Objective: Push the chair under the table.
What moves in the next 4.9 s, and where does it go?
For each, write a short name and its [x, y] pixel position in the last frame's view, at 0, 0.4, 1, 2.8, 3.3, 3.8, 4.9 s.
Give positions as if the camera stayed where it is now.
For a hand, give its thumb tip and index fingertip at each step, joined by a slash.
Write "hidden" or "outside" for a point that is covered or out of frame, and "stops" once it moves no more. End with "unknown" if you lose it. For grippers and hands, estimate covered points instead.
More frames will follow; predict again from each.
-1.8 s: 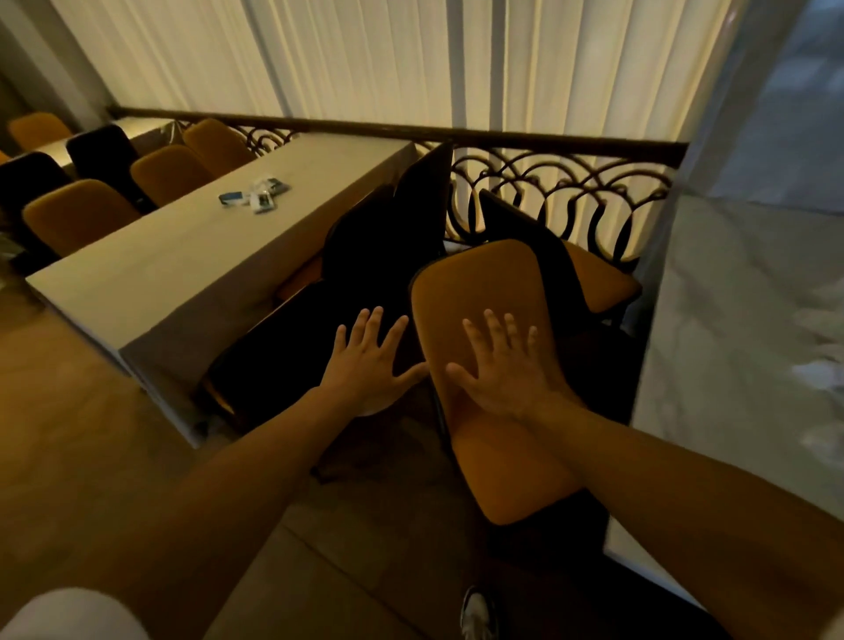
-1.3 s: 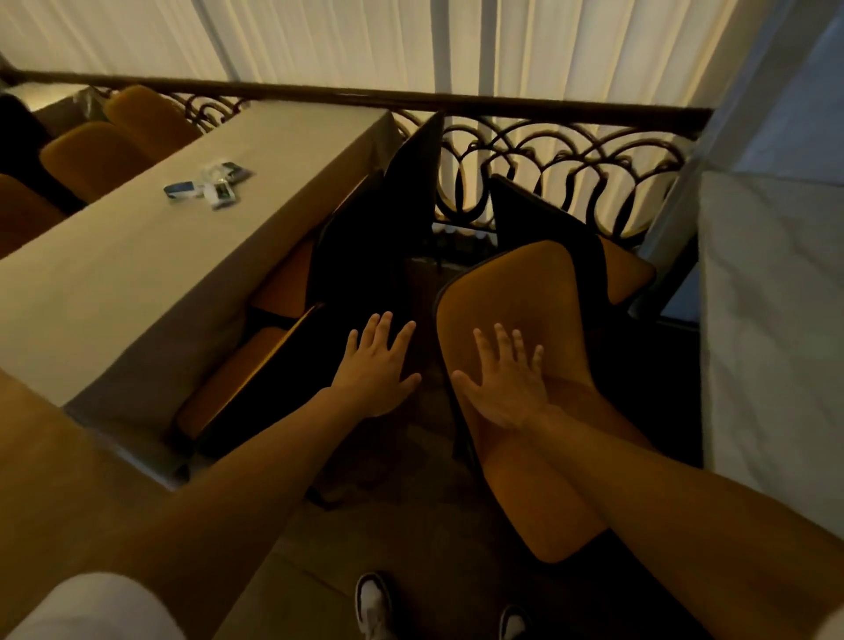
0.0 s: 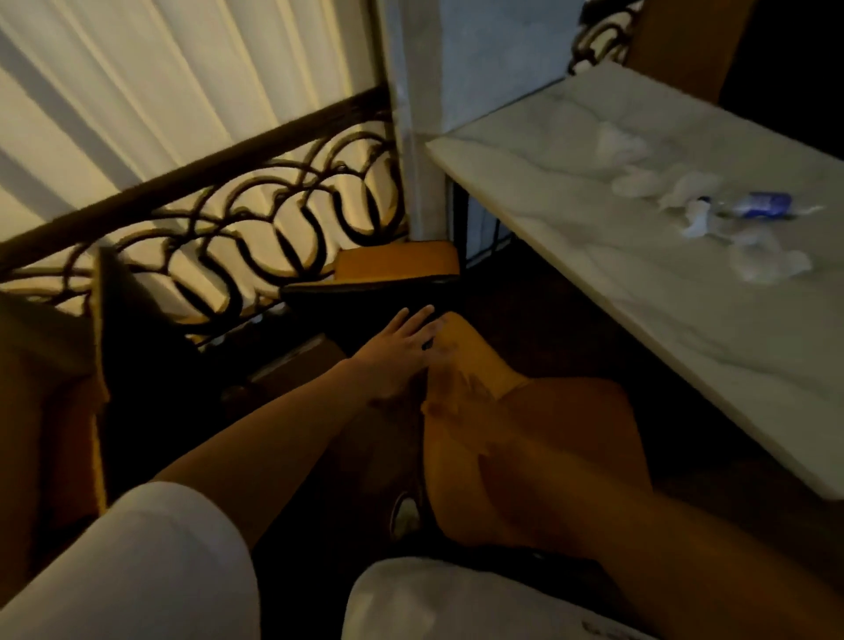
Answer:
orange chair with black back: [514, 442] [523, 456] [517, 448] hidden [566, 396] [605, 391] [641, 372]

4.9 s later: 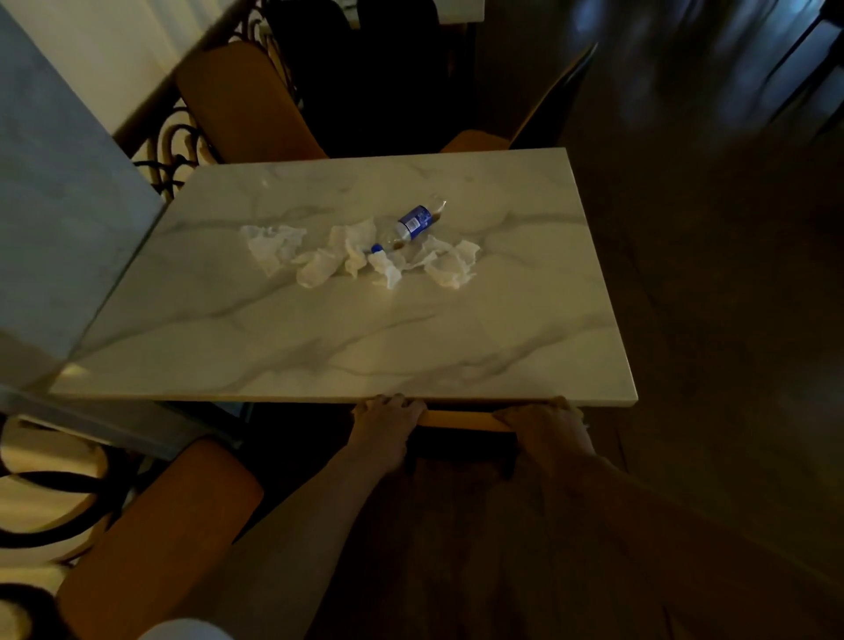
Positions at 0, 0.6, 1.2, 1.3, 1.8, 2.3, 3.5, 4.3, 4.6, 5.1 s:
orange chair with black back: [165, 538] [165, 538] [165, 538] [179, 577] [180, 590] [206, 583] [216, 494] [205, 436] [203, 423] [189, 418]
left hand: [400, 439]/[421, 408] [327, 511]/[306, 457] outside outside outside outside [31, 614]/[74, 584] [89, 445]/[120, 421] [99, 429]/[130, 404] [94, 448]/[133, 406]
right hand: [522, 423]/[493, 402] [414, 500]/[405, 437] outside outside outside outside [129, 612]/[126, 602] [166, 446]/[153, 417] [174, 427]/[162, 399] [164, 445]/[175, 392]

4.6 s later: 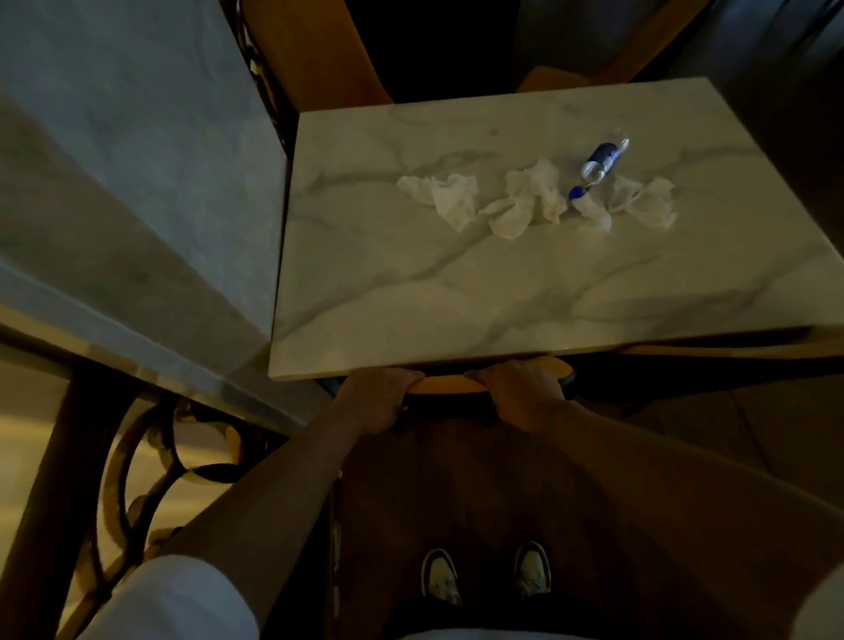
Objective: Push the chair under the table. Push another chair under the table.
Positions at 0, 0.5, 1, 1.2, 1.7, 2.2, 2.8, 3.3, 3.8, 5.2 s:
left hand: [405, 404]/[424, 374] [412, 423]/[422, 377] [592, 415]/[576, 363] [740, 440]/[724, 387] outside outside outside outside outside outside
right hand: [498, 391]/[463, 365] [490, 411]/[475, 356] [635, 423]/[648, 379] [786, 450]/[797, 411] outside outside outside outside outside outside

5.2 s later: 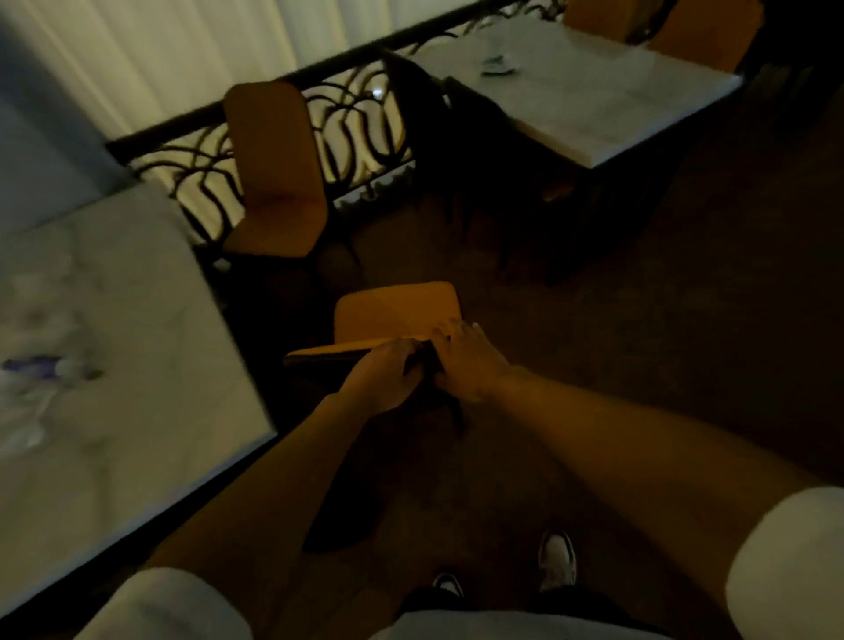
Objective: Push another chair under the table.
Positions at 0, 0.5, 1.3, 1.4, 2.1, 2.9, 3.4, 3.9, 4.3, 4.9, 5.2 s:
orange chair with black back: [393, 333] [396, 333] [395, 344] [395, 345] [387, 352] [393, 333] [391, 314] [392, 301] [380, 294] [381, 285] [380, 282]
left hand: [419, 364]/[420, 346] [381, 359]/[367, 323] [362, 367]/[373, 347] [363, 367]/[374, 348] [374, 380]/[383, 370] [425, 336]/[423, 326] [440, 299]/[434, 294] [457, 267]/[454, 264] [441, 248]/[440, 246] [441, 213]/[437, 218] [431, 202]/[420, 212]
right hand: [431, 376]/[425, 327] [412, 360]/[400, 328] [399, 367]/[396, 343] [399, 367]/[396, 345] [412, 367]/[398, 355] [450, 315]/[435, 311] [456, 275]/[433, 277] [463, 250]/[448, 256] [446, 229]/[428, 239] [428, 200]/[417, 212] [413, 183]/[405, 195]

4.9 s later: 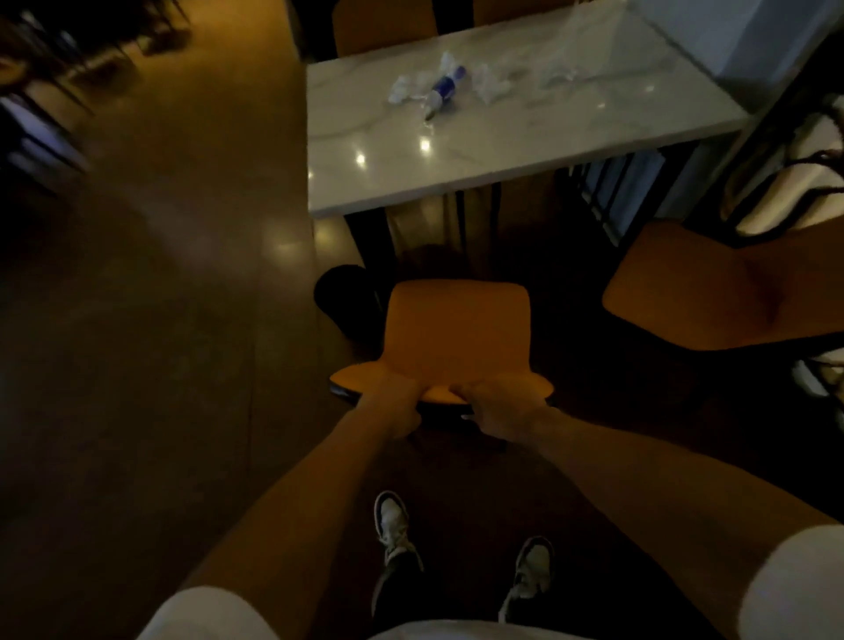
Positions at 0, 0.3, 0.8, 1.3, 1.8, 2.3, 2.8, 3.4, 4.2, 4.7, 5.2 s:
orange chair with black back: [452, 351] [461, 347] [462, 339] [466, 342] [478, 339] [476, 312] [475, 294] [460, 268] [444, 248] [446, 242] [443, 231]
left hand: [414, 407]/[418, 402] [445, 402]/[448, 388] [439, 405]/[447, 370] [433, 411]/[445, 381] [447, 392]/[467, 365] [446, 362]/[457, 344] [435, 345]/[449, 325] [423, 311]/[436, 293] [418, 278]/[424, 260] [414, 261]/[425, 244] [412, 244]/[423, 227]
right hand: [462, 406]/[450, 382] [497, 390]/[473, 367] [511, 379]/[492, 356] [522, 389]/[505, 373] [547, 372]/[517, 358] [533, 331]/[505, 316] [525, 319]/[500, 307] [504, 287]/[482, 274] [483, 258]/[463, 243] [477, 251]/[460, 235] [473, 231]/[456, 217]

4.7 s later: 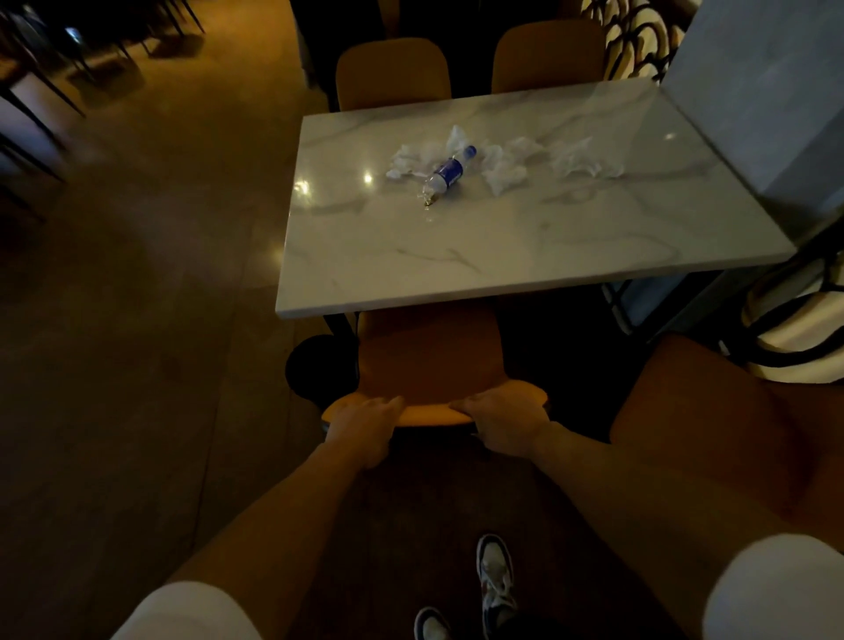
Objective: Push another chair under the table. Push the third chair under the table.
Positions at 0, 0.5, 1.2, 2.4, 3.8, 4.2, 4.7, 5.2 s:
orange chair with black back: [431, 385] [431, 368] [427, 348] [417, 320] [418, 316] [418, 316] [418, 316] hidden
left hand: [386, 430]/[403, 406] [387, 399]/[403, 377] [382, 365]/[396, 344] [377, 321]/[389, 294] [423, 333]/[408, 308] [541, 376]/[522, 344] outside/[831, 416] outside
right hand: [467, 423]/[448, 395] [464, 391]/[445, 365] [455, 356]/[438, 331] [448, 303]/[429, 288] [483, 327]/[488, 290] [591, 398]/[605, 364] outside outside

